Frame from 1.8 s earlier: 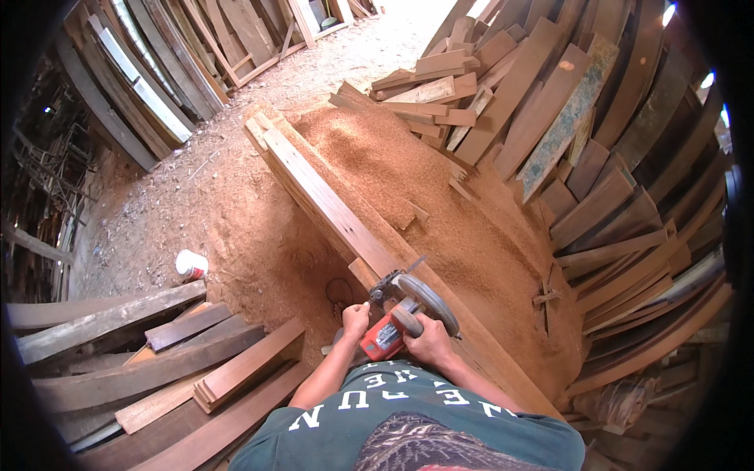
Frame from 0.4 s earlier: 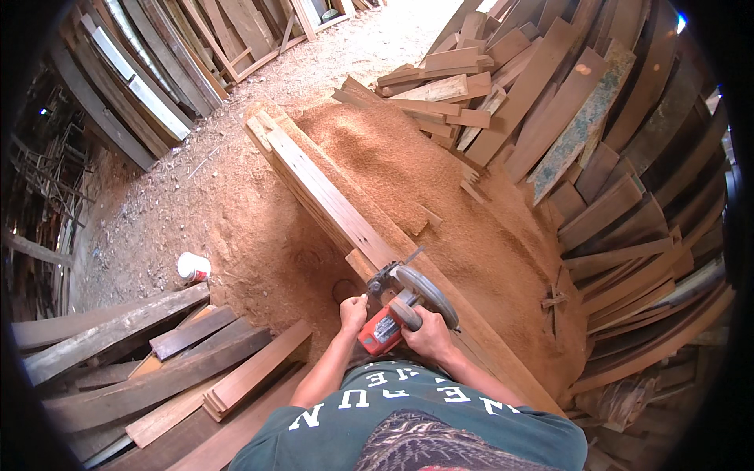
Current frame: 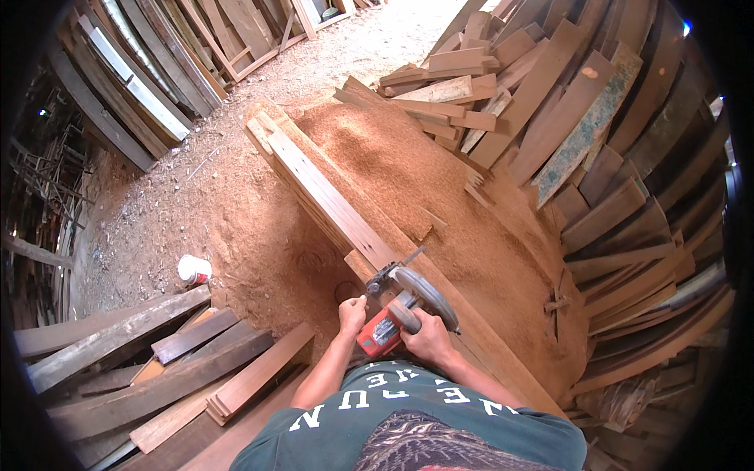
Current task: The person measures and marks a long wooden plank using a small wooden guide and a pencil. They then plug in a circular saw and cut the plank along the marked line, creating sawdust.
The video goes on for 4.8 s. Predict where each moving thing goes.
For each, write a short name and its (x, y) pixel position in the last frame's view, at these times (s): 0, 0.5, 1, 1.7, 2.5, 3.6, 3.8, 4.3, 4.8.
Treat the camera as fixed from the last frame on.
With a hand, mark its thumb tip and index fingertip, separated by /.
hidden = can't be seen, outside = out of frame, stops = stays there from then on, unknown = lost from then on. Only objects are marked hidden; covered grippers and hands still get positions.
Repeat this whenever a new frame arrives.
red and grey circular saw: (397, 310) (392, 304) (387, 299) (382, 289) (374, 277) (358, 263) (355, 261) (348, 254) (339, 248)
left hand: (363, 295)/(366, 306) (358, 289)/(361, 301) (354, 286)/(357, 297) (349, 276)/(353, 287) (340, 265)/(344, 276) (325, 254)/(328, 264) (322, 251)/(325, 261) (315, 246)/(319, 255) (310, 239)/(314, 249)
right hand: (403, 328)/(407, 319) (396, 320)/(400, 311) (389, 315)/(395, 305) (382, 304)/(388, 296) (372, 288)/(376, 279) (353, 276)/(357, 268) (350, 272)/(354, 264) (342, 266)/(345, 257) (332, 257)/(336, 247)

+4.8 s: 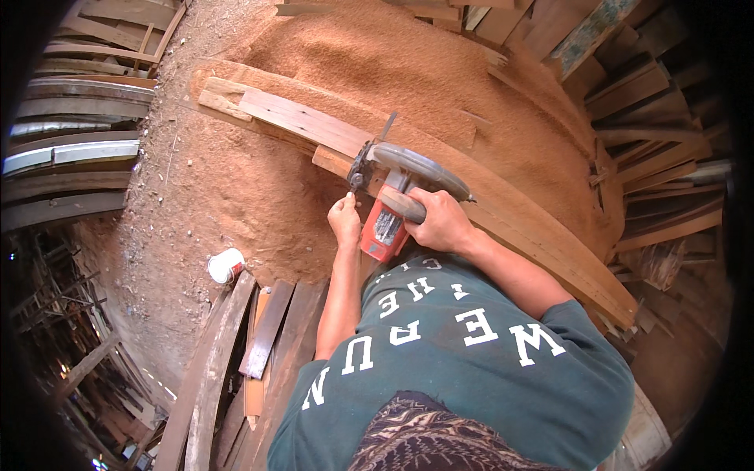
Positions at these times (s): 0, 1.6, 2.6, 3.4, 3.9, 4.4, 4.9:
red and grey circular saw: (396, 194) (364, 176) (345, 168) (329, 164) (318, 161) (307, 156) (296, 151)
left hand: (349, 192)/(357, 199) (322, 178)/(331, 187) (307, 172)/(317, 180) (294, 169)/(303, 174) (286, 165)/(295, 171) (277, 162)/(286, 168) (268, 158)/(277, 164)
right hand: (409, 219)/(406, 205) (369, 198)/(369, 186) (346, 190)/(347, 178) (329, 187)/(328, 171) (317, 183)/(318, 166) (303, 177)/(305, 161) (288, 171)/(290, 155)

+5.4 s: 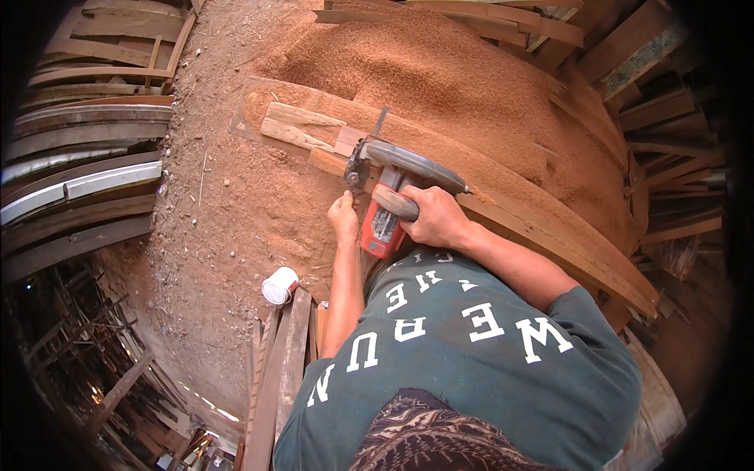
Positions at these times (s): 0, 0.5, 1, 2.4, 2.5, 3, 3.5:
red and grey circular saw: (390, 190) (376, 186) (364, 182) (336, 174) (333, 174) (331, 173) (321, 165)
left hand: (347, 190)/(356, 196) (334, 189)/(345, 193) (323, 184)/(334, 186) (301, 175)/(312, 176) (299, 175)/(310, 175) (293, 177)/(302, 178) (283, 172)/(290, 174)
right hand: (405, 219)/(402, 202) (391, 218)/(389, 199) (376, 212)/(377, 195) (345, 202)/(345, 185) (342, 200)/(343, 184) (343, 198)/(344, 185) (333, 194)/(328, 178)

